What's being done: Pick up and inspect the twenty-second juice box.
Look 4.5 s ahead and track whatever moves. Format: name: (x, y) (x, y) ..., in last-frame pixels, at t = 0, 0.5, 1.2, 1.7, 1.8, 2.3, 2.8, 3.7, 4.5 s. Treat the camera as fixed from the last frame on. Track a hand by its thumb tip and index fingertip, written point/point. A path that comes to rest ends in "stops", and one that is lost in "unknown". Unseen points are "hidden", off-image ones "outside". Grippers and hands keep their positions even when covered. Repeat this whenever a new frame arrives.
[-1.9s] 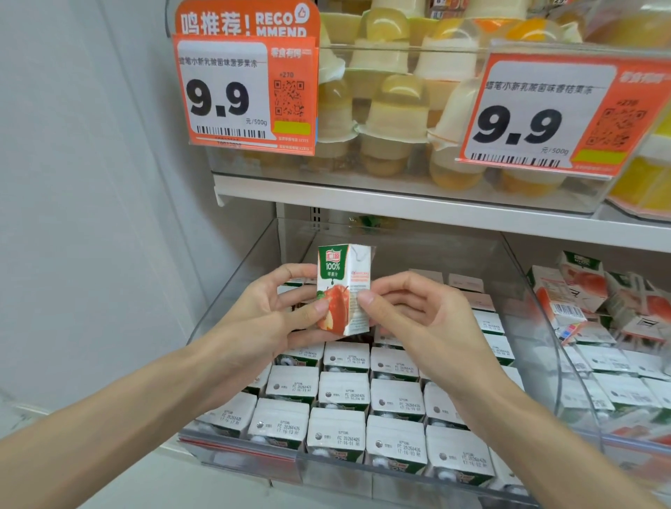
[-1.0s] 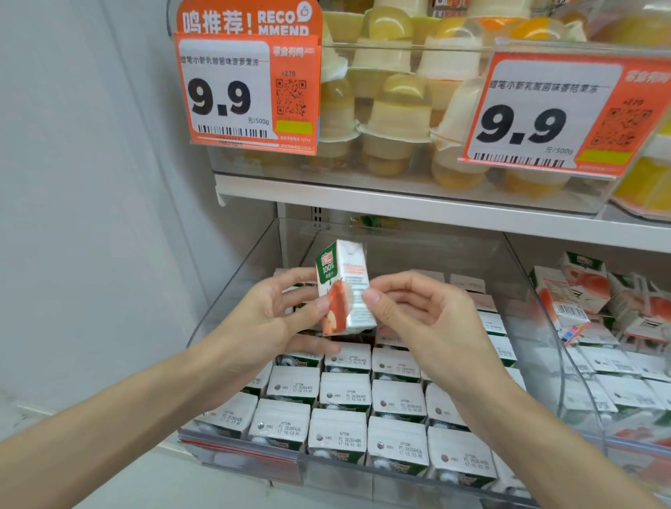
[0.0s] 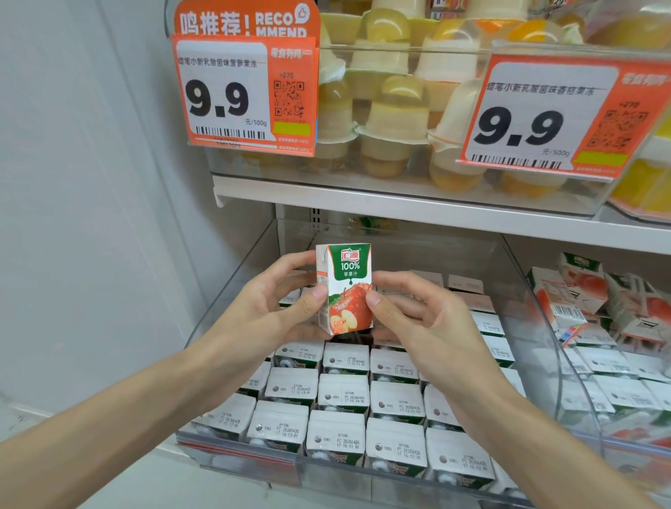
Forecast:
apple juice box: (345, 289) (338, 299) (334, 296) (342, 303) (350, 302) (340, 301) (349, 297) (349, 290) (354, 289)
left hand: (327, 292)/(333, 257) (336, 296)/(346, 276) (326, 286)/(349, 289) (320, 281)/(343, 286) (326, 294)/(337, 284) (333, 304)/(326, 285) (329, 295)/(334, 272) (348, 327)/(345, 267) (340, 314)/(335, 259)
right hand: (369, 293)/(360, 276) (346, 311)/(349, 274) (360, 292)/(337, 300) (365, 289)/(357, 283) (371, 288)/(360, 278) (344, 315)/(352, 293) (350, 305)/(362, 272) (345, 330)/(346, 269) (357, 325)/(367, 257)

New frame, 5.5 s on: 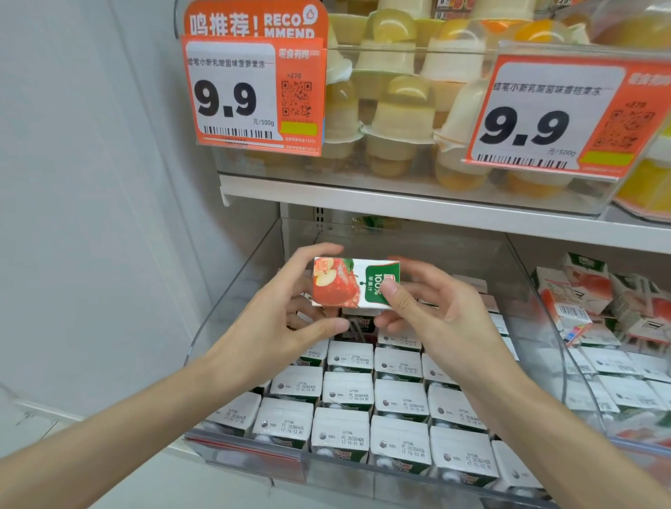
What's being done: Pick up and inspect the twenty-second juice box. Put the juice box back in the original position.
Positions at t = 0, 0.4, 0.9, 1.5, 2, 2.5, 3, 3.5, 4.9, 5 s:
apple juice box: (355, 283) (351, 283) (349, 287) (357, 288) (363, 294) (352, 298) (342, 297) (368, 293) hidden hidden
peach juice box: hidden hidden hidden hidden hidden hidden hidden (314, 319) (337, 294) (343, 293)
left hand: (347, 321)/(342, 253) (353, 315)/(344, 266) (364, 309)/(347, 267) (349, 309)/(344, 263) (360, 329)/(355, 253) (352, 333)/(347, 284) (347, 329)/(347, 278) (326, 323)/(324, 279) (337, 291)/(339, 255) (336, 299)/(332, 244)
right hand: (386, 283)/(386, 256) (364, 311)/(376, 250) (352, 329)/(355, 274) (381, 284)/(367, 277) (386, 278)/(377, 264) (354, 326)/(371, 260) (354, 326)/(359, 265) (383, 287)/(381, 256) (349, 314)/(343, 274) (356, 309)/(351, 274)

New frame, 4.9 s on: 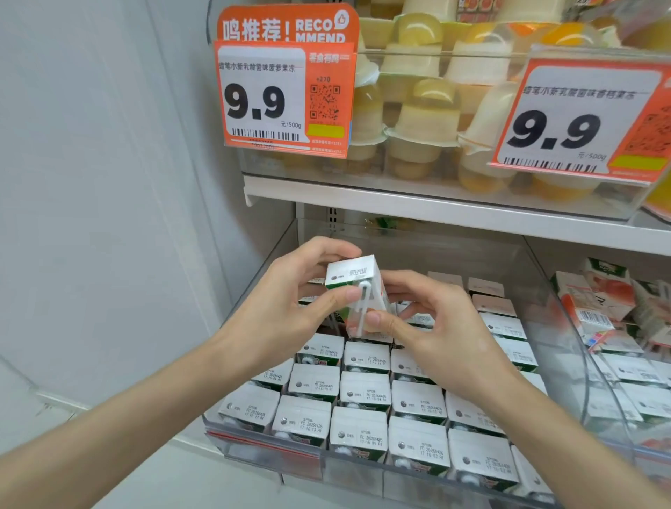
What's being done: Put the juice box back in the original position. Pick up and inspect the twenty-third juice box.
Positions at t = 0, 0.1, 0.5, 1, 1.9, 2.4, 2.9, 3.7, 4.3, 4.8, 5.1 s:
peach juice box: (356, 295) (362, 293) (363, 296) (365, 298) (359, 298) (364, 298) (359, 294) (378, 299) (372, 283) (379, 298) (371, 294)
left hand: (356, 291)/(358, 256) (355, 299)/(351, 244) (344, 301)/(359, 266) (350, 294)/(363, 258) (354, 294)/(357, 283) (346, 296)/(363, 279) (346, 290)/(349, 276) (354, 287)/(368, 249) (350, 292)/(360, 269) (364, 308)/(364, 293) (368, 323)/(377, 272)
right hand: (367, 314)/(361, 274) (374, 310)/(369, 275) (381, 300)/(382, 272) (388, 302)/(387, 288) (372, 311)/(385, 294) (383, 299)/(384, 296) (370, 317)/(376, 292) (401, 279)/(389, 271) (385, 297)/(392, 264) (363, 338)/(372, 276) (372, 337)/(367, 283)

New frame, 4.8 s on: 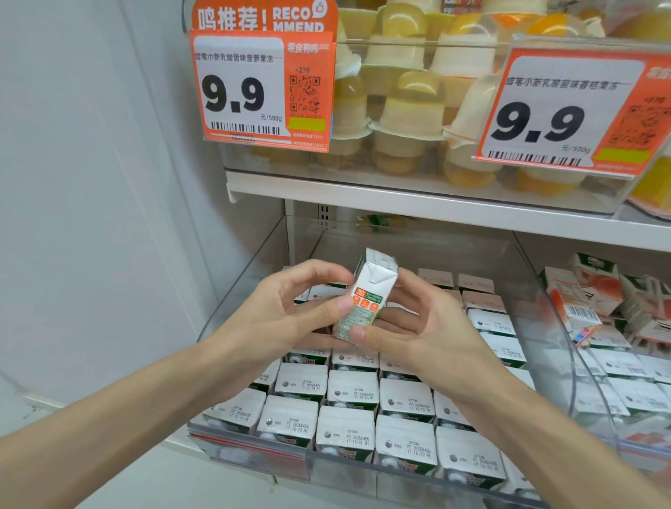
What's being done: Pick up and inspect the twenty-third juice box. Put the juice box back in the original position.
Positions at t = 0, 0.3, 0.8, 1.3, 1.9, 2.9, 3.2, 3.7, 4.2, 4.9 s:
peach juice box: (366, 296) (358, 292) (354, 285) (369, 298) (366, 279) (359, 284) (333, 286) (325, 288) (318, 295) (324, 298)
apple juice box: hidden hidden hidden hidden hidden hidden hidden (283, 314) (281, 301) (279, 283)
left hand: (351, 306)/(351, 290) (355, 321)/(365, 270) (342, 288)/(364, 282) (353, 304)/(377, 267) (360, 326)/(368, 252) (368, 327)/(342, 272) (347, 305)/(352, 279) (307, 297)/(314, 236) (291, 313)/(295, 283) (282, 261)/(287, 244)
right hand: (350, 337)/(359, 273) (359, 335)/(354, 280) (379, 283)/(385, 247) (387, 272)/(372, 278) (379, 283)/(399, 242) (354, 309)/(376, 269) (344, 329)/(351, 295) (339, 289)/(342, 252) (331, 296)/(337, 259) (337, 295)/(341, 264)

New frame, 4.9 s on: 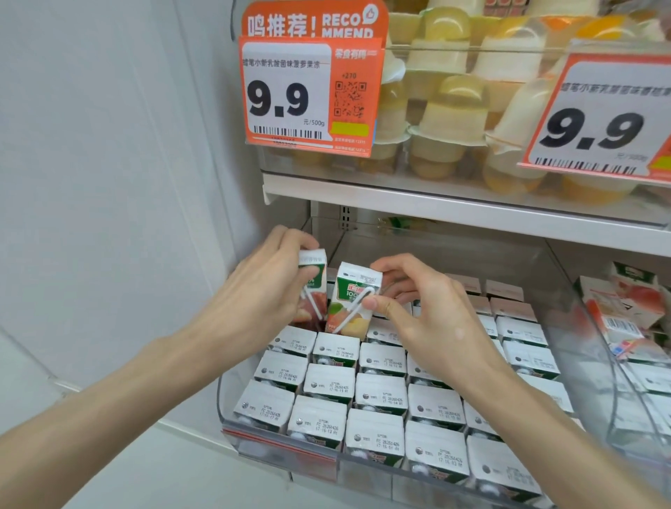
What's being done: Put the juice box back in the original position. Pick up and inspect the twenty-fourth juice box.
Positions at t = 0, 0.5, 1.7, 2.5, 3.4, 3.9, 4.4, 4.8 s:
peach juice box: (352, 301) (345, 323) hidden hidden hidden hidden hidden hidden
apple juice box: (310, 284) (313, 267) (389, 314) (381, 305) (376, 300) (380, 305) (377, 300) (386, 302)
left hand: (312, 263)/(316, 246) (313, 259)/(312, 219) (363, 314)/(376, 281) (375, 303)/(393, 296) (363, 294)/(371, 279) (369, 306)/(387, 287) (360, 305)/(362, 280) (363, 302)/(384, 294)
right hand: (366, 298)/(370, 267) (355, 321)/(351, 292) (401, 311)/(411, 286) (393, 314)/(392, 290) (397, 316)/(399, 293) (393, 320)/(385, 311) (398, 314)/(387, 299) (404, 302)/(398, 286)

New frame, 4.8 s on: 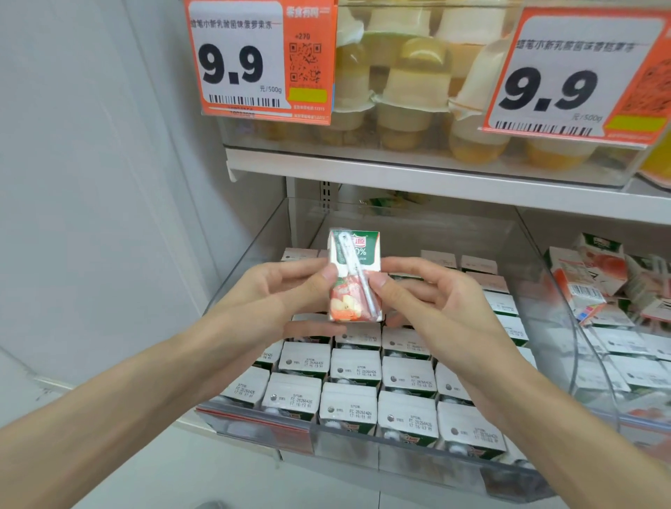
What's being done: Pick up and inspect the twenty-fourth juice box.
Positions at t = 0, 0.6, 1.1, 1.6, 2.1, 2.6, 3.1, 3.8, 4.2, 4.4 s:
apple juice box: (354, 275) (348, 278) (336, 290) (333, 285) (349, 291) (354, 279) (350, 267) (334, 283) (347, 288) (348, 285)
left hand: (334, 277)/(356, 270) (331, 270)/(366, 284) (335, 253)/(360, 288) (353, 291)/(326, 243) (360, 300)/(351, 259) (358, 309)/(341, 253) (347, 303)/(347, 262) (339, 318)/(346, 242) (349, 327)/(360, 259) (348, 312)/(359, 263)
right hand: (374, 275)/(369, 261) (375, 278)/(368, 293) (365, 278)/(350, 261) (359, 284)/(341, 269) (373, 283)/(347, 270) (367, 275)/(361, 250) (374, 269)/(365, 242) (324, 338)/(342, 251) (341, 321)/(343, 247) (357, 310)/(348, 258)

